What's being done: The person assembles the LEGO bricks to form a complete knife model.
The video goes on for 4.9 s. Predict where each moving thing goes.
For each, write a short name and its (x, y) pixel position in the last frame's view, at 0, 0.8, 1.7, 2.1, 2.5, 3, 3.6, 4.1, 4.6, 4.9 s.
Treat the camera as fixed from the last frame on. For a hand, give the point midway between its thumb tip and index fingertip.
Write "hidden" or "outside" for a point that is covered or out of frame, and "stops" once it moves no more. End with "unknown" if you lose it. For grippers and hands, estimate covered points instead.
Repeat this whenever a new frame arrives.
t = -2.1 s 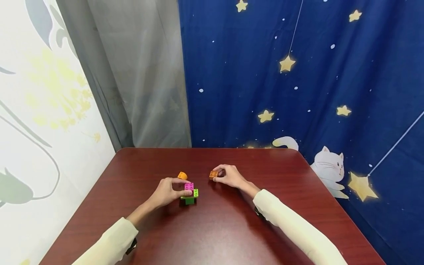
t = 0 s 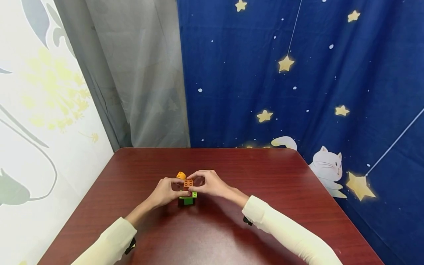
yellow-orange curved LEGO brick: (181, 176) (181, 176) (181, 176) (181, 176) (181, 176) (181, 176) (181, 176) (181, 176) (189, 174) (196, 172)
left hand: (185, 190) (184, 185) (183, 185) (180, 186) (177, 186) (177, 186) (179, 187) (180, 186) (183, 184) (184, 183)
right hand: (184, 185) (184, 186) (183, 188) (184, 187) (191, 177) (188, 177) (182, 176) (179, 176) (185, 175) (191, 174)

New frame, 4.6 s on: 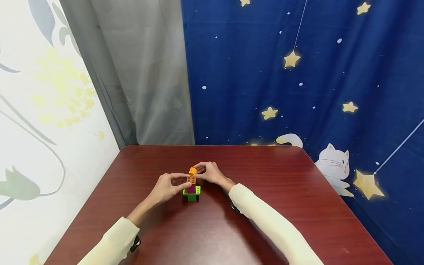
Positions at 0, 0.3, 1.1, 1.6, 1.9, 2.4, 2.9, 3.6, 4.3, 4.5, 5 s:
yellow-orange curved LEGO brick: (193, 172) (200, 170) (202, 166) (197, 170) (194, 173) stops
right hand: (190, 173) (195, 171) (198, 167) (194, 171) (190, 174) (188, 175) stops

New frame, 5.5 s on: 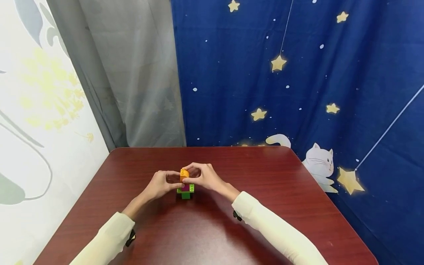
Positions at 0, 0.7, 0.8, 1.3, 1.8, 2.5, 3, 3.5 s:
orange square LEGO brick: (185, 181) (185, 182) (185, 181) (185, 182) (187, 182) (207, 173) (211, 170) (210, 168)
yellow-orange curved LEGO brick: (184, 174) (185, 175) (185, 175) (185, 175) (187, 174) (207, 166) (210, 164) (209, 163)
green and pink LEGO knife handle assembly: (185, 191) (186, 190) (186, 190) (185, 191) (188, 192) (206, 187) (211, 184) (210, 182)
left hand: (180, 182) (180, 180) (180, 180) (180, 182) (180, 186) (199, 177) (204, 177) (203, 176)
right hand: (179, 176) (179, 177) (179, 177) (179, 178) (184, 177) (205, 170) (209, 168) (208, 171)

